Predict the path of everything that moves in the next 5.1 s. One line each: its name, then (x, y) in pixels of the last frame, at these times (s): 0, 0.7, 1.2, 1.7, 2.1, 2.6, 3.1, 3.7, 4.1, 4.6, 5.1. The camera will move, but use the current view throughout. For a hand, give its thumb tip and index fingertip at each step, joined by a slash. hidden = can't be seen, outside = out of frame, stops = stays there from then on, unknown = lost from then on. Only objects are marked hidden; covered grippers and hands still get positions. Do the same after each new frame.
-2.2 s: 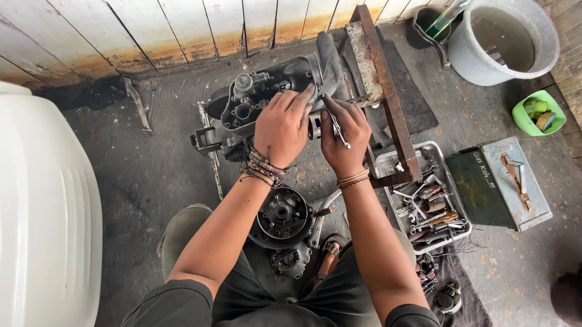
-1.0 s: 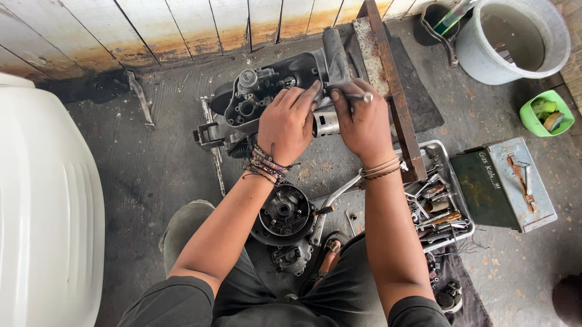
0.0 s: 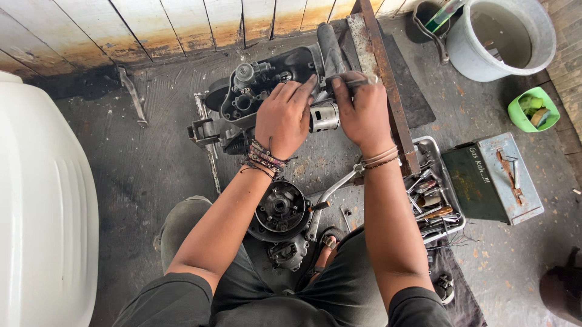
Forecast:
silver combination wrench: (352, 84) (343, 116) (355, 84) (341, 67) (344, 114) (352, 91) (334, 59) (336, 75) (342, 107) (350, 65) (340, 50)
right hand: (337, 78)/(335, 83) (333, 103)/(328, 91) (339, 80)/(336, 83) (326, 71)/(337, 80) (334, 100)/(327, 92) (338, 83)/(334, 85) (321, 64)/(340, 75) (325, 78)/(334, 88) (334, 96)/(329, 91) (334, 66)/(346, 81) (325, 57)/(350, 75)

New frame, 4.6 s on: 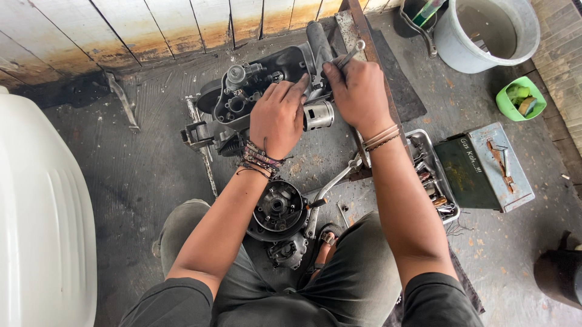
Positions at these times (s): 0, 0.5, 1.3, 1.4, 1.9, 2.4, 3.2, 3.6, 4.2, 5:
silver combination wrench: (341, 64) (330, 49) (339, 96) (340, 95) (349, 67) (331, 53) (347, 71) (337, 50) (334, 51) (342, 49)
right hand: (325, 65)/(337, 80) (316, 57)/(341, 74) (330, 87)/(326, 89) (331, 85)/(326, 87) (336, 65)/(334, 75) (315, 63)/(335, 76) (333, 66)/(334, 80) (322, 55)/(345, 75) (321, 58)/(333, 75) (326, 53)/(349, 76)

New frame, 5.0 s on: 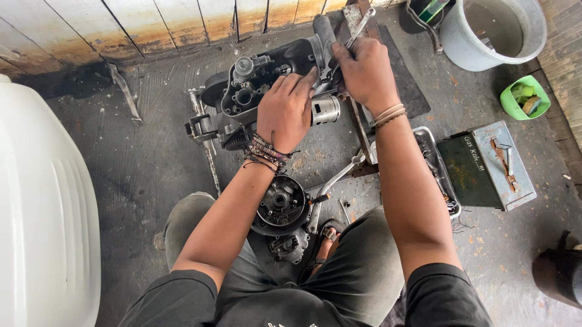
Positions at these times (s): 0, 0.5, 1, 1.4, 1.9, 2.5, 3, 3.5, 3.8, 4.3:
silver combination wrench: (350, 42) (343, 46) (346, 63) (357, 50) (343, 43) (344, 67) (347, 95) (359, 101) (358, 52) (345, 44)
right hand: (334, 46)/(356, 69) (328, 51)/(349, 71) (331, 62)/(337, 75) (341, 49)/(345, 71) (328, 45)/(351, 66) (331, 65)/(335, 76) (339, 87)/(332, 84) (350, 88)/(339, 82) (345, 49)/(353, 73) (329, 46)/(345, 69)

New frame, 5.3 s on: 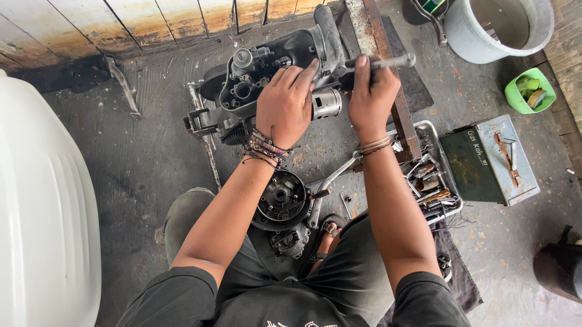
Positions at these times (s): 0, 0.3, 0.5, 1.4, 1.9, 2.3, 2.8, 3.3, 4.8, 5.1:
silver combination wrench: (375, 64) (359, 40) (351, 34) (355, 92) (356, 41) (345, 38) (340, 35) (352, 64) (359, 56) (360, 59)
right hand: (361, 57)/(350, 69) (344, 38)/(360, 66) (336, 34)/(347, 61) (347, 81)/(338, 77) (340, 40)/(357, 66) (328, 37)/(339, 60) (325, 38)/(337, 58) (340, 57)/(336, 72) (346, 51)/(342, 68) (348, 58)/(340, 62)

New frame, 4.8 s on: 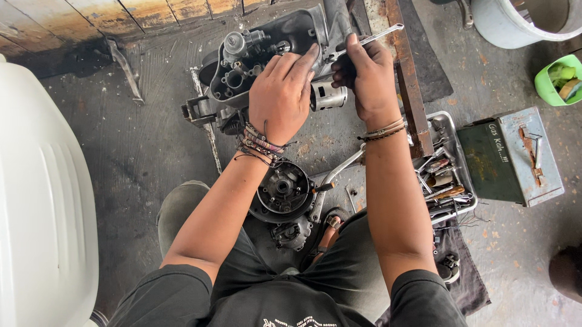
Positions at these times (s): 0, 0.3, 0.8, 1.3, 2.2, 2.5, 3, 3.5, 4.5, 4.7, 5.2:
right hand: (351, 35)/(346, 54) (352, 43)/(344, 47) (350, 44)/(347, 54) (361, 40)/(354, 39) (373, 33)/(369, 31) (377, 33)/(372, 30) (412, 20)/(375, 33) (409, 15)/(396, 26) (402, 18)/(395, 35) (404, 16)/(399, 38) (403, 20)/(401, 37)

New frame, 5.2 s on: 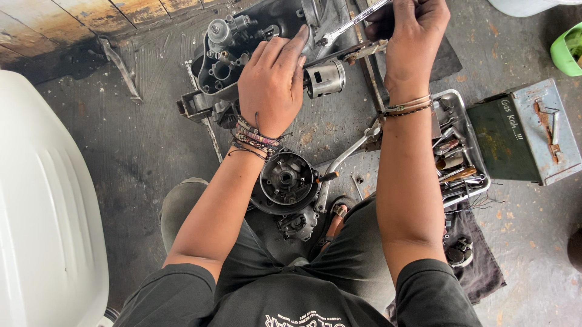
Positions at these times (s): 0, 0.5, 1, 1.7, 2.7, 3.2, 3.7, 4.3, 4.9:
silver combination wrench: (359, 18) (358, 17) (359, 19) (358, 25) (360, 37) (363, 31) (364, 24) (347, 33) (379, 23)
right hand: outside/(398, 9) outside/(392, 8) outside/(415, 17) (387, 12)/(383, 3) (402, 28)/(397, 15) (410, 15)/(402, 15) outside/(404, 7) outside/(376, 19) (399, 18)/(403, 25)

